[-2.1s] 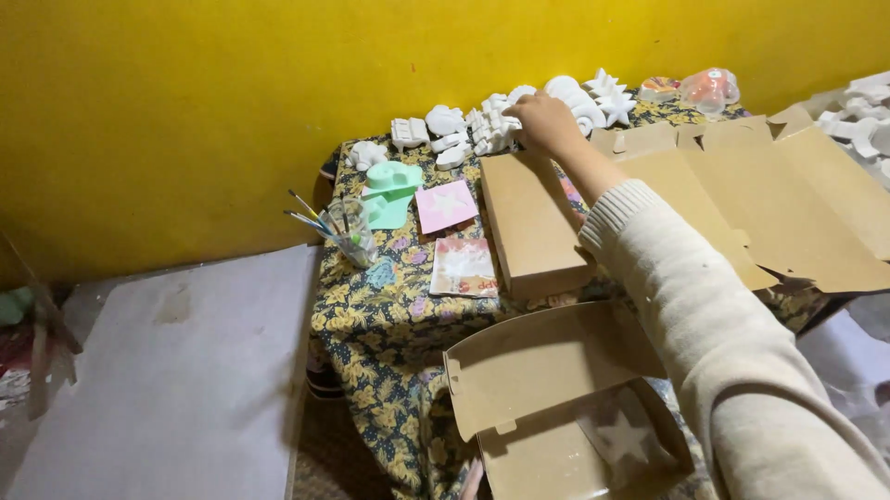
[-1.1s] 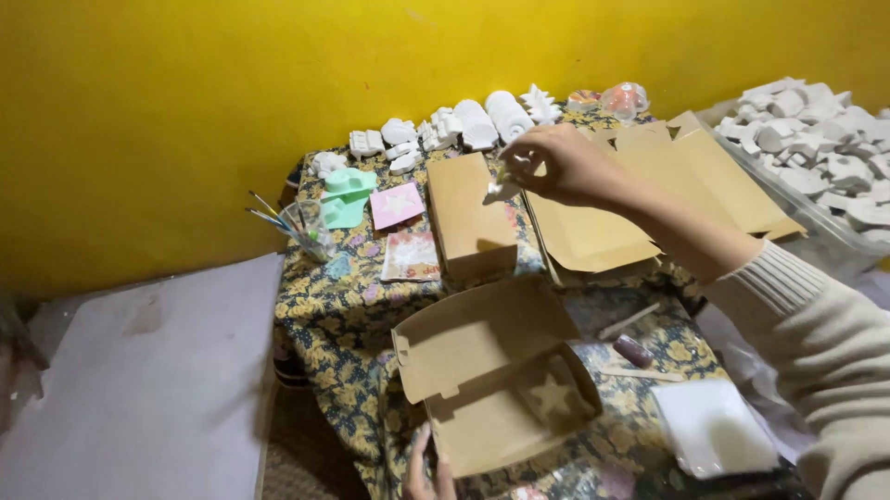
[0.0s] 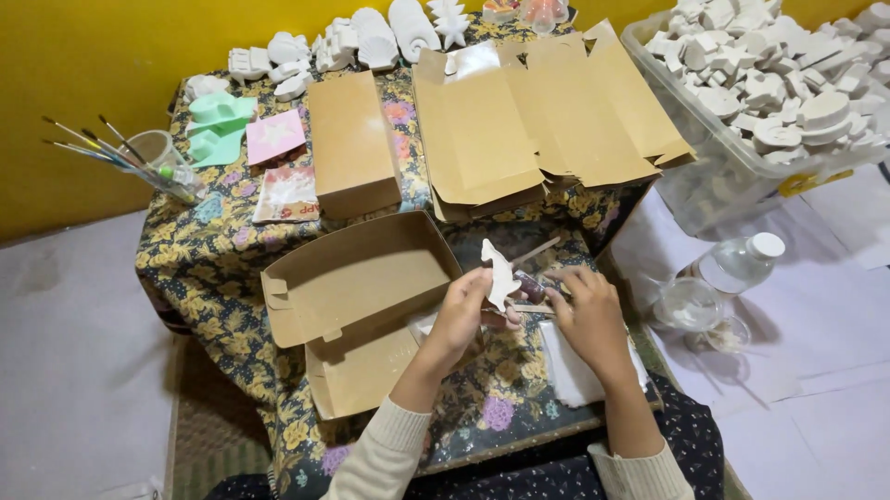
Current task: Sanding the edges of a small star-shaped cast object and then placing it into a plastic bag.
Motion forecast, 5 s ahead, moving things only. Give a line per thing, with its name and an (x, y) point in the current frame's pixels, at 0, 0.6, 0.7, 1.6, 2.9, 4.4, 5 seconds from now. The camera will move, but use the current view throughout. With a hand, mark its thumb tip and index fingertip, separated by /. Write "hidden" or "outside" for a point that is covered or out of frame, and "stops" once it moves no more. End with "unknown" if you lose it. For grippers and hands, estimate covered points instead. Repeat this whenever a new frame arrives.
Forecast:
white dolphin-shaped plaster cast: (499, 276) (506, 303) (504, 299) (509, 296) (515, 309) (515, 316) (508, 299)
rolled dark brown sandpaper: (530, 286) (558, 277) (557, 276) (526, 258) (536, 254) (544, 252) (552, 274)
left hand: (490, 271)/(513, 281) (506, 322)/(511, 301) (505, 326)/(502, 301) (507, 313)/(510, 293) (512, 315)/(519, 300) (517, 324)/(518, 308) (503, 319)/(508, 287)
right hand: (546, 290)/(545, 277) (566, 308)/(578, 283) (564, 313)/(567, 281) (531, 313)/(529, 291) (538, 312)/(542, 294) (541, 298)/(549, 278) (528, 336)/(518, 298)

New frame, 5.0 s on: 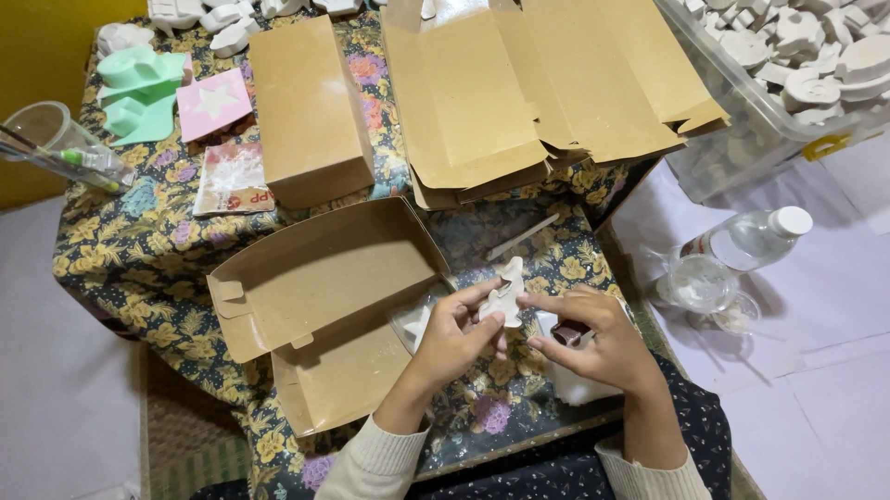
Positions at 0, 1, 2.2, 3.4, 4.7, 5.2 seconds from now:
rolled dark brown sandpaper: (570, 332) (561, 321) (541, 293) (564, 283) (542, 290) (527, 301)
right hand: (529, 339)/(518, 297) (525, 345)/(531, 264) (526, 295)/(535, 283) (560, 294)/(517, 283) (534, 291)/(541, 279) (515, 305)/(522, 295)

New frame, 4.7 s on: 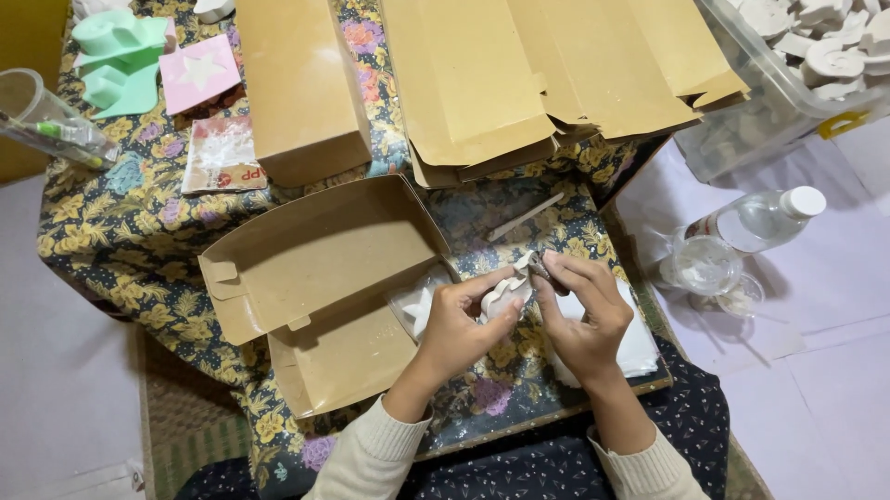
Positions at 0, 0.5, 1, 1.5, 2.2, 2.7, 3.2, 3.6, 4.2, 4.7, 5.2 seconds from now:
white dolphin-shaped plaster cast: (509, 289) (503, 291) (505, 292) (498, 289) (509, 292) (513, 292) (512, 299) (518, 306) (523, 320) (529, 328) (517, 300)
rolled dark brown sandpaper: (545, 274) (529, 284) (540, 271) (584, 252) (565, 252) (553, 274) (538, 292) stops
left hand: (517, 302)/(515, 267) (515, 307)/(515, 270) (515, 309)/(515, 276) (509, 301)/(510, 277) (526, 306)/(514, 274) (499, 283)/(499, 266) (500, 290)/(498, 275) (512, 298)/(505, 279) (522, 309)/(522, 290) (526, 320)/(532, 301) (507, 298)/(503, 272)
right hand: (536, 274)/(545, 262) (517, 289)/(524, 278) (532, 279)/(539, 268) (590, 257)/(581, 229) (579, 268)/(526, 250) (547, 286)/(553, 257) (536, 302)/(532, 294) (544, 298)/(541, 292) (543, 301)/(538, 291) (544, 294)/(539, 282) (545, 296)/(541, 282)

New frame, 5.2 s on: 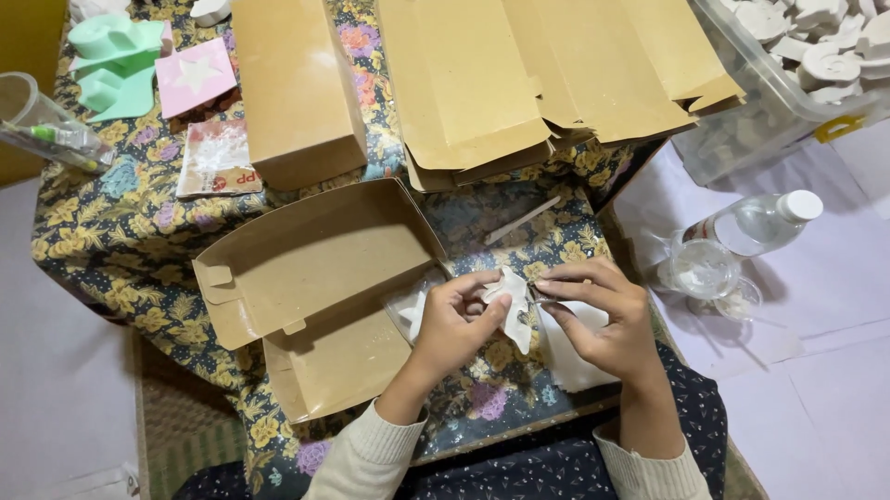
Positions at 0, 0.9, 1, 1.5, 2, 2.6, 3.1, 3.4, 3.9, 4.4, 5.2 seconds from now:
white dolphin-shaped plaster cast: (513, 304) (500, 294) (500, 290) (498, 289) (497, 289) (492, 286) (502, 294) (519, 294) (503, 289) stops
rolled dark brown sandpaper: (537, 293) (535, 296) (529, 296) (520, 311) (523, 304) (551, 280) (559, 268) (567, 262) (536, 283) (529, 287) (563, 272)
left hand: (503, 302)/(500, 276) (485, 291)/(482, 270) (490, 289)/(485, 269) (495, 291)/(488, 270) (494, 292)/(487, 272) (482, 279)/(476, 263) (490, 284)/(489, 266) (514, 309)/(507, 272) (512, 305)/(496, 278) (512, 307)/(496, 282) (499, 296)/(498, 265)
right hand: (541, 301)/(537, 287) (537, 302)/(534, 296) (530, 304)/(527, 295) (523, 316)/(516, 313) (522, 312)/(520, 306) (554, 287)/(511, 270) (560, 274)/(533, 243) (557, 276)/(574, 236) (524, 288)/(535, 265) (524, 291)/(527, 273) (565, 277)/(520, 265)

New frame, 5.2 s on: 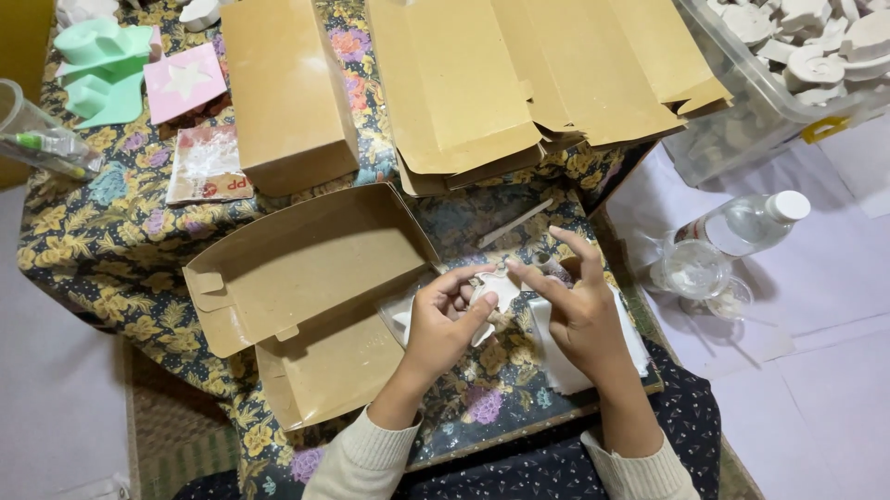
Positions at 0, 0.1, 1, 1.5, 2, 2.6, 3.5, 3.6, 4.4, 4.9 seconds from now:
white dolphin-shaped plaster cast: (495, 293) (491, 297) (503, 289) (486, 291) (478, 289) (479, 290) (481, 289) stops
rolled dark brown sandpaper: (555, 274) (550, 275) (553, 280) (558, 283) (544, 296) (524, 295) (528, 293) (526, 292) (527, 291) (536, 287)
left hand: (491, 299)/(490, 267) (489, 295)/(490, 267) (514, 315)/(506, 272) (489, 288)/(474, 267) (483, 287)/(475, 283) (492, 289)/(484, 287) stops
right hand: (556, 278)/(511, 267) (545, 283)/(493, 285) (544, 277)/(537, 291) (564, 270)/(543, 248) (527, 310)/(537, 289) (521, 305)/(519, 291) (519, 300)/(522, 287) (515, 299)/(518, 288) (517, 292)/(520, 283) (527, 289)/(508, 267)

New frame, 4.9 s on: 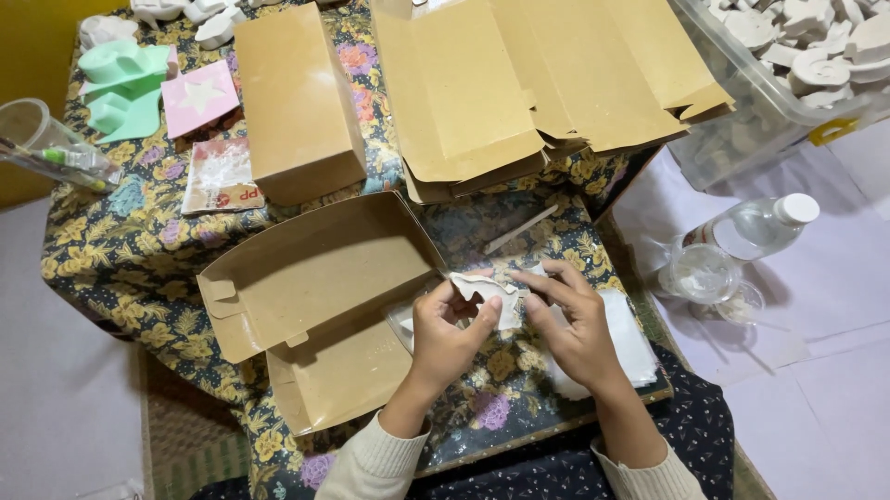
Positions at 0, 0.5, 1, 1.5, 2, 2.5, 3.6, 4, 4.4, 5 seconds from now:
white dolphin-shaped plaster cast: (491, 294) (498, 298) (502, 303) (503, 293) (505, 290) (510, 292) (520, 312) (519, 314) (508, 298) (503, 287)
rolled dark brown sandpaper: (541, 292) (550, 297) (552, 300) (550, 288) (532, 305) (535, 303) (545, 299) (572, 272) (565, 277) (548, 290)
left hand: (501, 293)/(492, 289) (509, 305)/(499, 301) (510, 312)/(507, 303) (512, 314)/(500, 285) (505, 316)/(496, 263) (506, 318)/(501, 262) (518, 315)/(524, 276) (518, 317)/(525, 278) (506, 316)/(507, 263) (503, 310)/(499, 255)
right hand: (532, 293)/(512, 272) (529, 299)/(523, 287) (527, 306)/(526, 300) (540, 299)/(550, 284) (532, 312)/(534, 306) (533, 313)/(537, 309) (543, 308)/(550, 295) (565, 273)/(574, 252) (571, 286)/(522, 283) (555, 298)/(515, 311)

